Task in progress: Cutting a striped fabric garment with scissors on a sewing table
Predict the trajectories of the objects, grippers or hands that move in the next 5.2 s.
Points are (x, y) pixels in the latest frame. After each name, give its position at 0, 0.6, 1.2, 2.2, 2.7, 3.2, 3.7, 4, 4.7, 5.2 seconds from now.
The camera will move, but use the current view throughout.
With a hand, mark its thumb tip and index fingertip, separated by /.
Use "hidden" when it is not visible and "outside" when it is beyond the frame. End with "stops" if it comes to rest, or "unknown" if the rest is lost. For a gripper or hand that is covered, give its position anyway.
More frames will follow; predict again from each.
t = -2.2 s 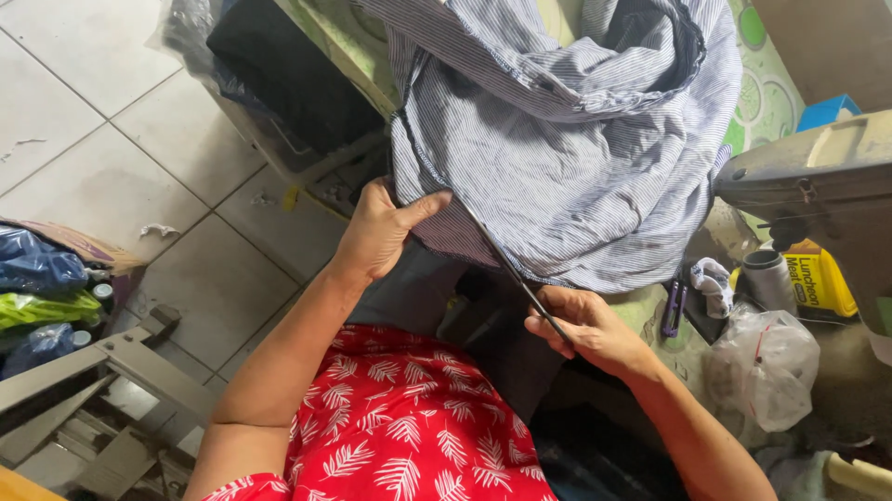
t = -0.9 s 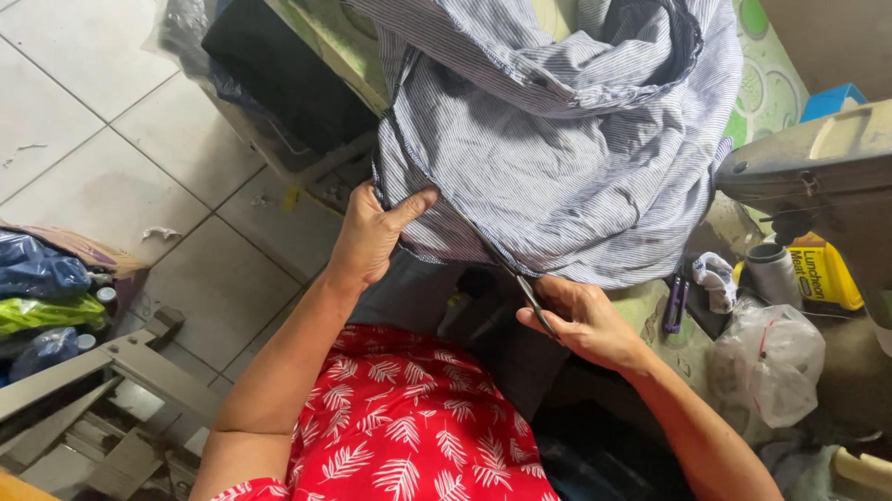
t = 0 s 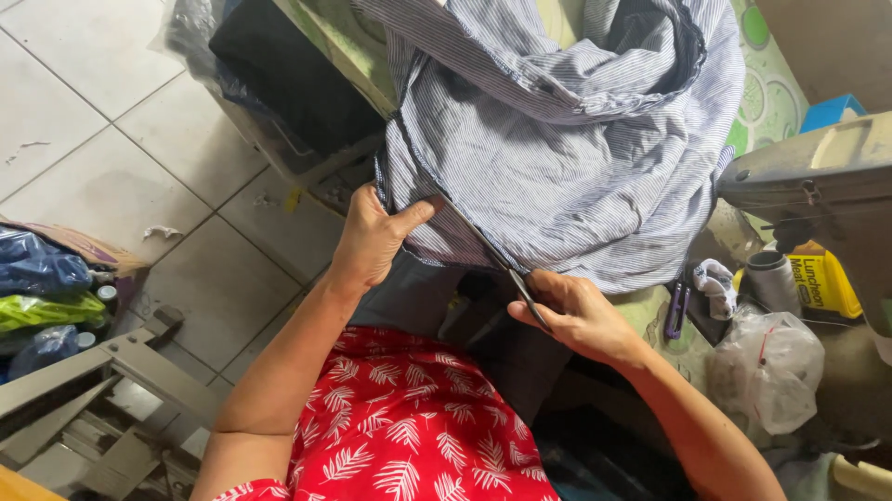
large black scissors: (509, 271) (506, 267) (497, 255) (495, 254) (491, 253) (483, 242) (475, 236) (469, 230) (456, 214) (438, 207)
small striped fabric scrap: (429, 230) (431, 231) (408, 193) (408, 197) (410, 206) (412, 209) (413, 210) (410, 211) (408, 215) (401, 228)
left hand: (435, 211)/(424, 194) (430, 220)/(420, 204) (427, 165)/(413, 155) (433, 173)/(415, 169) (433, 177)/(413, 162) (434, 185)/(415, 169) (419, 167)/(413, 153) (419, 173)/(415, 159) (420, 185)/(413, 167) (423, 208)/(414, 194)
right hand: (517, 309)/(530, 315) (512, 309)/(527, 315) (504, 307)/(519, 312) (508, 305)/(518, 311) (499, 302)/(513, 309) (485, 290)/(500, 300) (479, 285)/(493, 300) (472, 282)/(489, 296) (463, 272)/(481, 283) (455, 270)/(470, 280)

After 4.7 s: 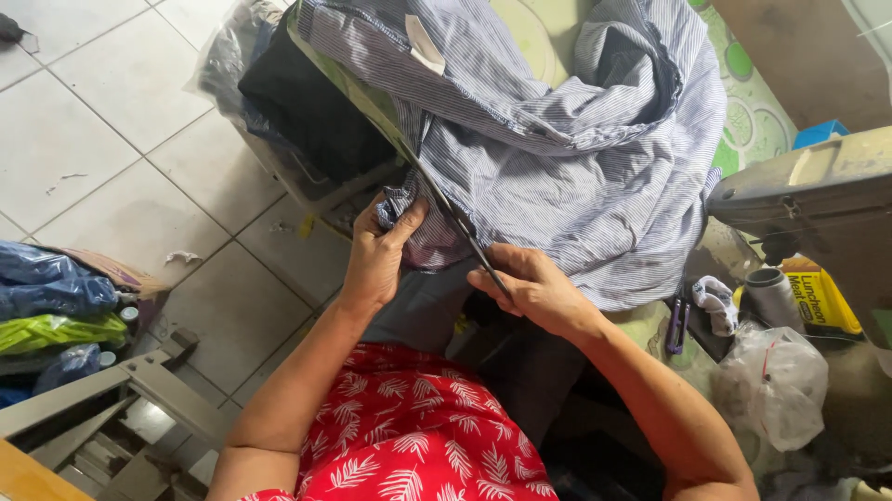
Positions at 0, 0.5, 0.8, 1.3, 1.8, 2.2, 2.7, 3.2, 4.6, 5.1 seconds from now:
blue-and-white striped shirt: (557, 160) (555, 162) (530, 165) (530, 165) (530, 165) (530, 165) (530, 165) (532, 156) (560, 142) (566, 148)
large black scissors: (463, 230) (447, 224) (532, 321) (704, 369) (714, 373) stops
small striped fabric scrap: (418, 230) (413, 241) (441, 287) (662, 414) (736, 453) (717, 468) outside outside hidden outside
left hand: (429, 202)/(423, 186) (432, 222)/(424, 210) (448, 279)/(445, 269) (625, 405)/(632, 389) (686, 427)/(717, 417) (575, 347)/(594, 355) unknown
right hand: (469, 281)/(486, 292) (462, 279)/(476, 289) (561, 379)/(555, 360) (713, 426)/(731, 418) (674, 425)/(703, 395) (703, 451)/(702, 442) outside outside outside (670, 294)/(687, 286)

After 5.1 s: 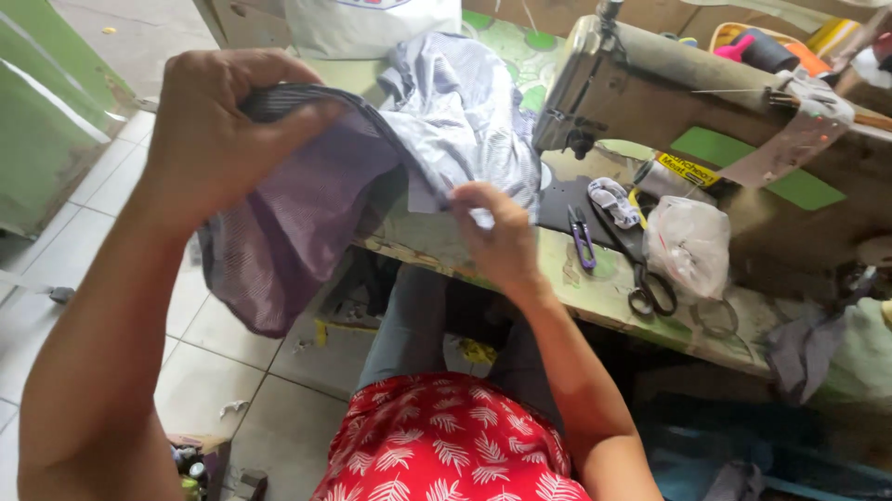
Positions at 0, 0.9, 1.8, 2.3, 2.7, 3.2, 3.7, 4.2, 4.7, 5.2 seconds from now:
blue-and-white striped shirt: (390, 160) (418, 185) (427, 196) (422, 194) (421, 194) (427, 195) (429, 202) stops
left hand: (340, 105)/(333, 95) (345, 158)/(344, 160) (324, 184)/(321, 185) (278, 221)/(277, 225) (276, 210)/(278, 214) (299, 203)/(293, 199) (304, 218)/(307, 214) (333, 235)/(332, 223) (366, 245)/(368, 238) (355, 210)/(352, 203)
right hand: (461, 210)/(456, 198) (502, 220)/(501, 222) (504, 241)/(506, 238) (518, 229)/(519, 224) (508, 234)/(508, 229) (508, 247)/(510, 241) (497, 265)/(492, 251) (465, 254)/(466, 246) (470, 261)/(472, 255) (480, 257)/(478, 250)

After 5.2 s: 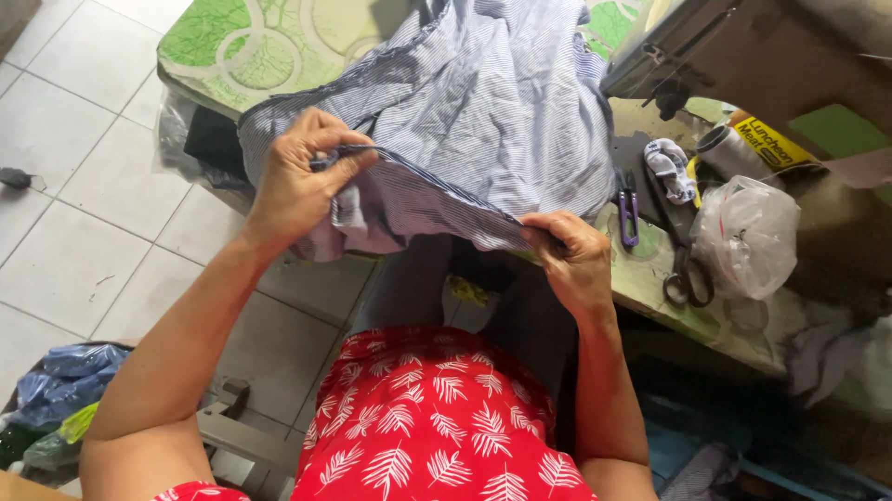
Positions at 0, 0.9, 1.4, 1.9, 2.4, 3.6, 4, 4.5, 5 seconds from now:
blue-and-white striped shirt: (446, 139) (340, 128) (311, 114) (154, 374) (391, 176) (411, 148) (431, 150) stops
left hand: (378, 155)/(375, 145) (23, 83)/(35, 86) outside unknown
right hand: (520, 230)/(521, 221) (477, 160)/(466, 137) (453, 165)/(432, 143) outside/(317, 485) (544, 265)/(532, 244) (510, 199)/(517, 163) (530, 220)/(533, 192) (554, 221)/(550, 205) (554, 220)/(557, 197)

